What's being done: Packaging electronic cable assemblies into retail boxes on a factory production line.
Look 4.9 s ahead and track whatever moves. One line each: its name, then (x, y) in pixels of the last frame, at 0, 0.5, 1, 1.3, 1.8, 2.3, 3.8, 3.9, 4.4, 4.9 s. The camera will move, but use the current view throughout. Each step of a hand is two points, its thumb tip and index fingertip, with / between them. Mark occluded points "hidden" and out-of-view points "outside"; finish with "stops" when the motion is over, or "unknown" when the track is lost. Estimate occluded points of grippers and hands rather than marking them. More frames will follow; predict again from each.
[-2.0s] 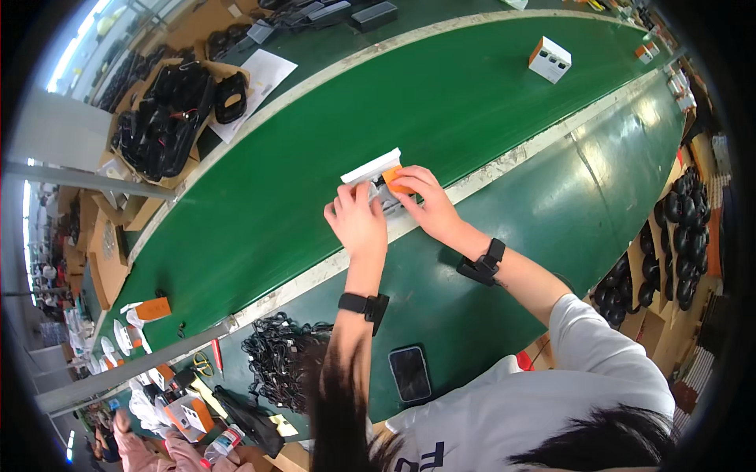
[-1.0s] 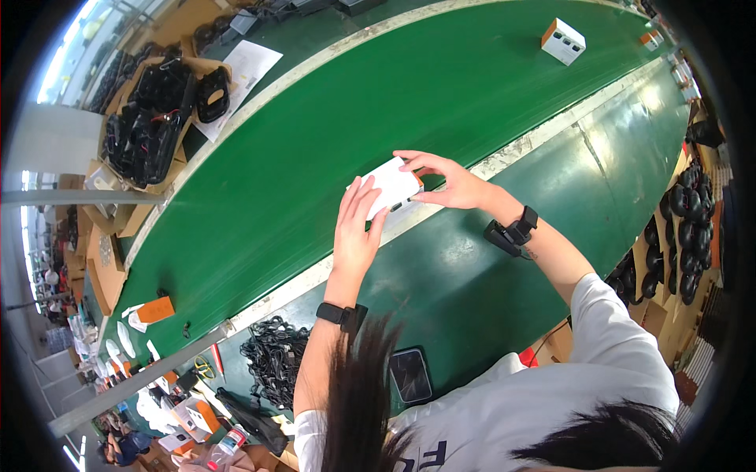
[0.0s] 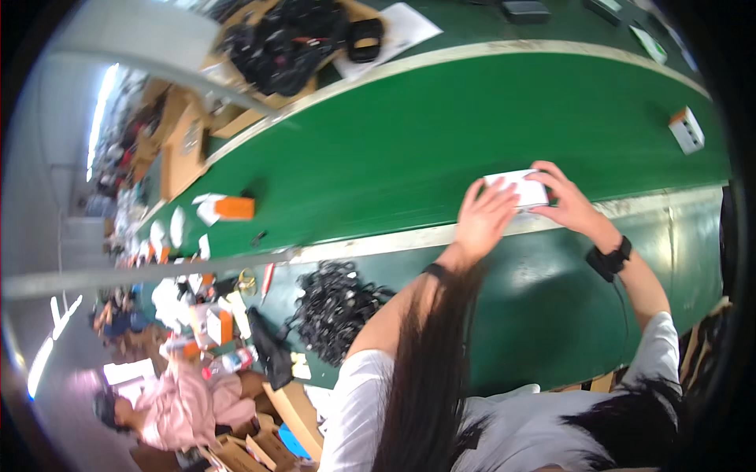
white and orange retail box: (517, 191) (583, 104) (613, 110) stops
white and orange retail box: (230, 209) (230, 209) (230, 209) (230, 209) (230, 209) (230, 209) (460, 165) (464, 163) (468, 157) (470, 159)
coiled black cable: (259, 238) (259, 238) (262, 198) (264, 179) (281, 180) (316, 182) (441, 191) (446, 190) hidden hidden
coiled black cable: (248, 194) (248, 194) (248, 194) (248, 194) (286, 193) (349, 193) (469, 192) (471, 190) (470, 174) (467, 179)
left hand: (513, 212)/(515, 199) (348, 207)/(340, 198) (281, 236)/(272, 234) (281, 181)/(275, 186) (278, 182)/(276, 185) (378, 173)/(376, 178) (444, 197)/(438, 196) (445, 194)/(441, 192) (488, 166)/(497, 156) (501, 168)/(505, 166)
right hand: (535, 210)/(528, 179) (601, 118)/(597, 96) (589, 151)/(581, 131) (517, 184)/(502, 166) (495, 207)/(480, 191) (393, 167)/(389, 174) (477, 210)/(480, 196) (479, 206)/(481, 191) (507, 174)/(500, 153) (523, 175)/(513, 160)

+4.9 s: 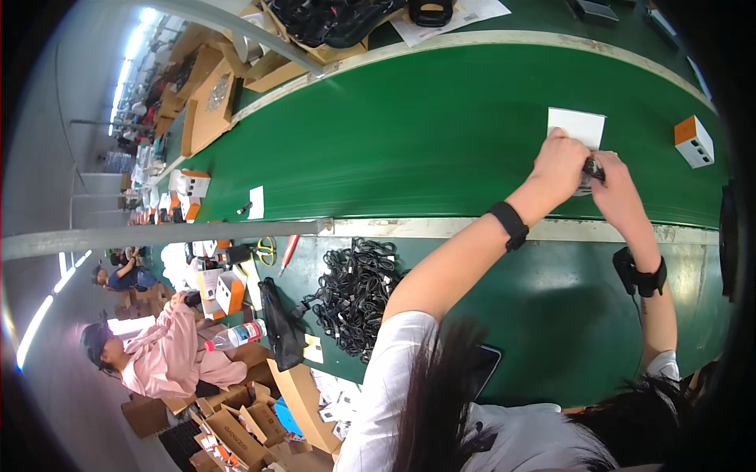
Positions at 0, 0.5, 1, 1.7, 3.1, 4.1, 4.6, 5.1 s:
white and orange retail box: (578, 147) (588, 137) (601, 146) (615, 138) (632, 169) (681, 127) hidden hidden
coiled black cable: hidden hidden (564, 176) (601, 170) (594, 211) (520, 181) (330, 172) (326, 180)
coiled black cable: (593, 170) (585, 151) (566, 166) hidden hidden hidden hidden hidden
coiled black cable: (244, 209) (244, 209) (244, 209) (244, 209) (244, 209) (244, 209) (244, 209) (308, 199)
left hand: (576, 167)/(580, 166) (570, 171)/(576, 171) (572, 165)/(564, 166) (587, 166)/(589, 164) (613, 199)/(606, 194) (516, 176)/(504, 180) (323, 178)/(311, 175) (321, 189)/(315, 184)
right hand: (599, 180)/(591, 161) (594, 160)/(594, 139) (580, 171)/(575, 161) (609, 182)/(597, 167) (636, 195)/(637, 177) (690, 146)/(690, 119) unknown

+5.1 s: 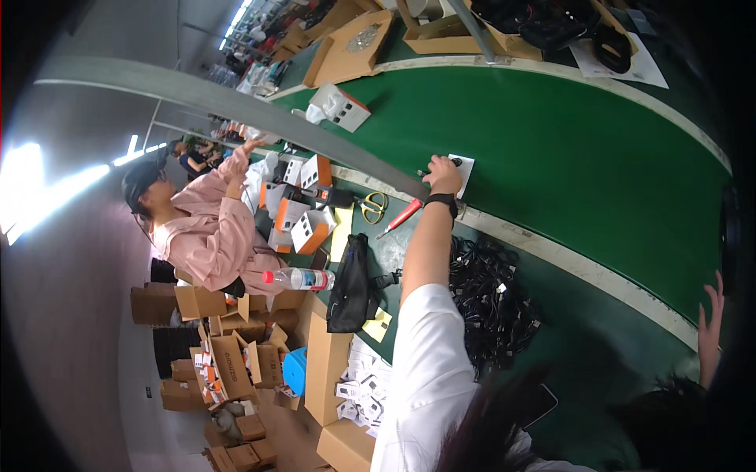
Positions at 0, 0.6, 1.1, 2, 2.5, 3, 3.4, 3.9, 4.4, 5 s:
coiled black cable: (456, 162) (438, 153) (432, 138) (469, 158) (465, 156) (462, 155) (471, 154) (323, 365) (414, 393) (462, 200)
coiled black cable: (423, 173) (435, 157) (446, 142) hidden hidden hidden hidden hidden (411, 457) (612, 432)
white paper leaflet: (462, 175) (462, 175) (462, 175) (462, 175) (496, 173) (501, 159) (521, 156) hidden hidden hidden
left hand: (448, 168)/(442, 161) (438, 165)/(423, 161) (445, 144)/(440, 148) (476, 189)/(458, 165) (482, 200)/(460, 172) (496, 178)/(471, 171) (500, 175)/(478, 170) (345, 372)/(332, 372) (431, 393)/(436, 393) (478, 197)/(474, 219)

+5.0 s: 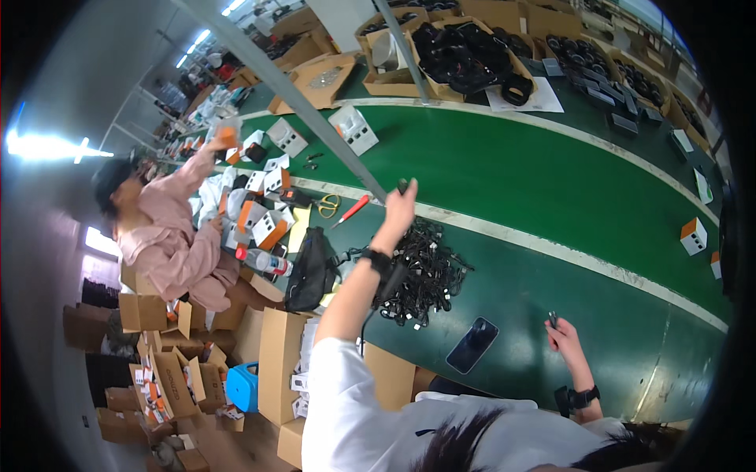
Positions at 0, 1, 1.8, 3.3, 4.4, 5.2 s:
white and orange retail box: (354, 130) (389, 142) (577, 355) (570, 339) (572, 344) (568, 353)
coiled black cable: (403, 186) (398, 143) (548, 378) (557, 371) (551, 377) (541, 364)
coiled black cable: (553, 320) (543, 324) (584, 372) (559, 339) (560, 337) hidden
left hand: (414, 183)/(411, 200) (396, 150)/(395, 145) (545, 367)/(551, 367) (548, 370)/(559, 354) (548, 372)/(551, 367) (552, 368)/(546, 359)
right hand: (546, 327)/(543, 325) (538, 332)/(538, 333) (575, 372)/(575, 364) (565, 345)/(565, 342) (570, 354)/(574, 342) (573, 355)/(578, 342)

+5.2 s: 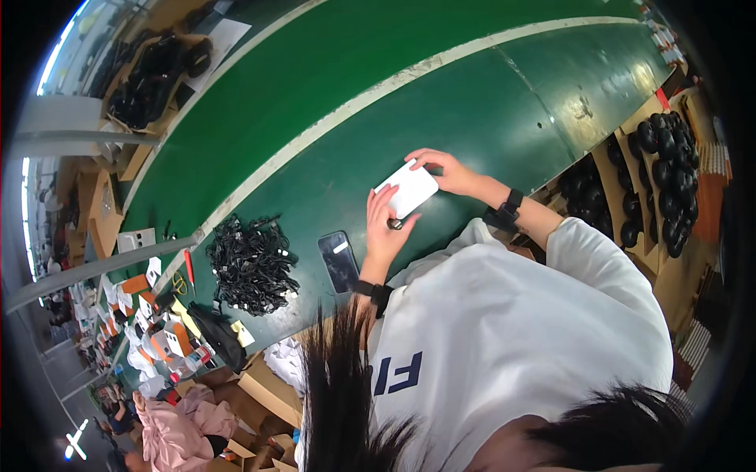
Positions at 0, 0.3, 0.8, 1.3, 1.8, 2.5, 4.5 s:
white and orange retail box: (406, 190) (406, 186) (414, 180) (416, 175) (378, 56) (442, 2) (442, 2)
white and orange retail box: (137, 241) (137, 241) (137, 241) (137, 241) (137, 241) (137, 241) (155, 214)
coiled black cable: (395, 223) (390, 218) (400, 224) (404, 231) (289, 222) hidden hidden
coiled black cable: (168, 227) (168, 227) (168, 227) (168, 227) (168, 227) (168, 227) (346, 126)
left hand: (413, 213)/(391, 216) (407, 207)/(389, 211) (406, 210)/(400, 211) (406, 224)/(400, 225) (293, 208)/(301, 219) (196, 223)/(186, 220) (167, 212)/(166, 212)
right hand: (423, 182)/(412, 169) (428, 195)/(416, 180) (431, 192)/(422, 181) (433, 190)/(425, 178) (384, 57)/(379, 46) (442, 30)/(437, 17) (354, 131)/(350, 130)

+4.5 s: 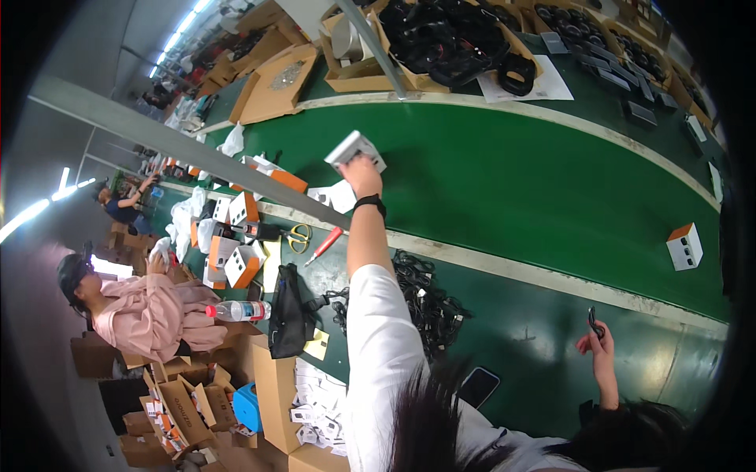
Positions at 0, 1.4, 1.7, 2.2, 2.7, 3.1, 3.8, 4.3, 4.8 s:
white and orange retail box: (357, 156) (553, 388) (546, 386) (543, 385) (547, 383) (546, 379) (545, 368) stops
coiled black cable: (594, 322) (538, 338) (530, 346) (537, 339) (547, 331) (531, 324) (517, 324) (515, 323) hidden
left hand: (367, 166)/(366, 163) (511, 377)/(516, 363) (512, 376)/(511, 359) (536, 382)/(536, 354) (540, 380)/(544, 364) (537, 387)/(542, 363) (530, 387)/(537, 362) (523, 376)/(530, 349) (515, 378)/(524, 350)
right hand: (591, 326)/(587, 317) (550, 381)/(557, 369) (537, 382)/(543, 365) (544, 378)/(544, 363) (554, 372)/(560, 347) (553, 359)/(552, 347) (545, 355)/(540, 351) (548, 364)/(542, 353) (542, 366)/(539, 353)

